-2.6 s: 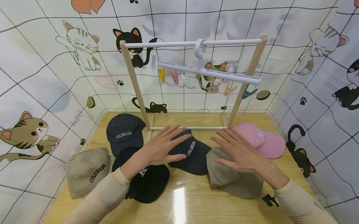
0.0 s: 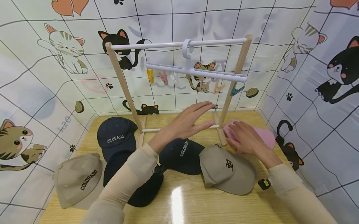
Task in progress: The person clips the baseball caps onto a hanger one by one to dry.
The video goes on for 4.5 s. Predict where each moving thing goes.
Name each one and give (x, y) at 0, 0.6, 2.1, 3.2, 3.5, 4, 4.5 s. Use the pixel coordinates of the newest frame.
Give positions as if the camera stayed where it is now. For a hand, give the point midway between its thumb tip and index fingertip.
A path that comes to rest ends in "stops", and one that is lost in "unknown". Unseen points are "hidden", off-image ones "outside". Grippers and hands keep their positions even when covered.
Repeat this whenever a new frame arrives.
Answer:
left hand: (215, 114) (217, 113) (230, 99) (237, 93) (239, 92) (241, 90) (243, 93)

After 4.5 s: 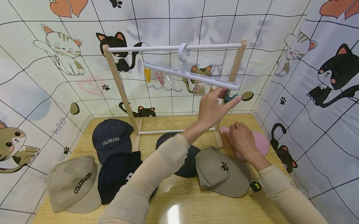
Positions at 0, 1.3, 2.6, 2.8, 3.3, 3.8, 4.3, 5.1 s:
pink baseball cap: (251, 142) (234, 142) (229, 134) (227, 132) (226, 132) (224, 133) stops
left hand: (238, 96) (232, 103) (231, 103) (231, 103) stops
right hand: (231, 134) (236, 130) (240, 119) (239, 117) (238, 115) (236, 115) (235, 115) (234, 113)

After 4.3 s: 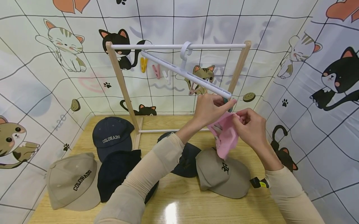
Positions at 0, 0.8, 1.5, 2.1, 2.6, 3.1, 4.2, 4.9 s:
pink baseball cap: (225, 134) (223, 133) (221, 132) (219, 134) stops
right hand: (237, 115) (236, 114) (236, 112) (235, 112) (236, 111) stops

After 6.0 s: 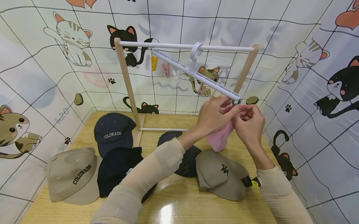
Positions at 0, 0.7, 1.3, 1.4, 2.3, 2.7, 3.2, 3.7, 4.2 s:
pink baseball cap: (220, 134) (223, 130) (222, 126) (222, 126) (221, 126) stops
left hand: (239, 106) (229, 108) (218, 118) (218, 121) (208, 138) (205, 144) (202, 155) (203, 165) (205, 164)

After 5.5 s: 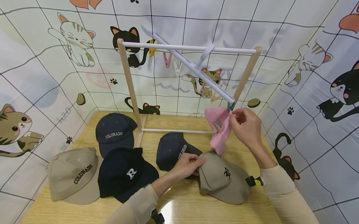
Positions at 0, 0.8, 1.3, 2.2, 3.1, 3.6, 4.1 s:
right hand: (234, 114) (223, 112) (219, 106) (223, 99) (224, 96) (222, 97) (220, 97)

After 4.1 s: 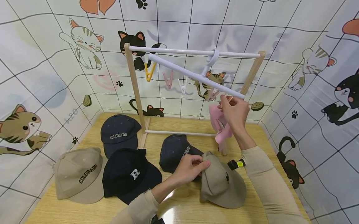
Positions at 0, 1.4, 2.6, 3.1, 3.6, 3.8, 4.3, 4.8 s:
khaki cap with black monogram: (222, 180) (205, 168) (195, 143) (199, 134) (200, 131) stops
white hanger with colored clips: (201, 79) (198, 79) (197, 79) (197, 79) (193, 78) (192, 79) stops
left hand: (212, 166) (205, 156) (205, 124) (209, 114) (212, 112) (213, 112) (215, 111) (216, 110)

